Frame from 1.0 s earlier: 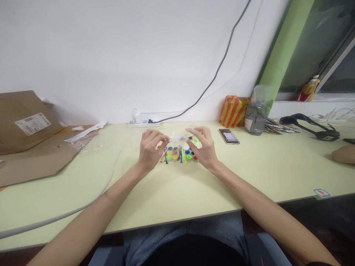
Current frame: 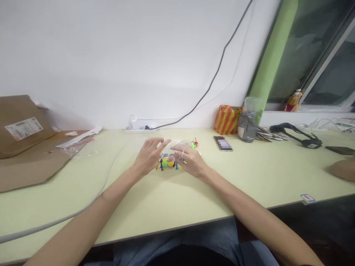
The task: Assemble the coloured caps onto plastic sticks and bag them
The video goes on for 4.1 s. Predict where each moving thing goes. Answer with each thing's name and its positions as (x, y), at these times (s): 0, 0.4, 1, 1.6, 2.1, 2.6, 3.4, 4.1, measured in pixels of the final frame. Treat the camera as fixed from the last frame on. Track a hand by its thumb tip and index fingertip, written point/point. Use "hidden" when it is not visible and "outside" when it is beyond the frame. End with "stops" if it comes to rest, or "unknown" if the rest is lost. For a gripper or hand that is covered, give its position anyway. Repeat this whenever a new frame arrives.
small clear plastic bag: (173, 146) (174, 146) (176, 146) (176, 149) hidden hidden (164, 148) (164, 148)
left hand: (158, 151)/(172, 141) (164, 156)/(184, 146) (155, 155)/(174, 138) (159, 153)/(175, 140) (171, 159)/(179, 148) (169, 163)/(179, 144) (159, 155)/(166, 138) (158, 152)/(162, 135)
right hand: (175, 157)/(171, 158) (175, 157)/(170, 159) (180, 153)/(170, 150) (182, 148)/(180, 154) (169, 167)/(164, 162) (165, 181)/(161, 167) (191, 137)/(188, 132) (201, 146)/(201, 148)

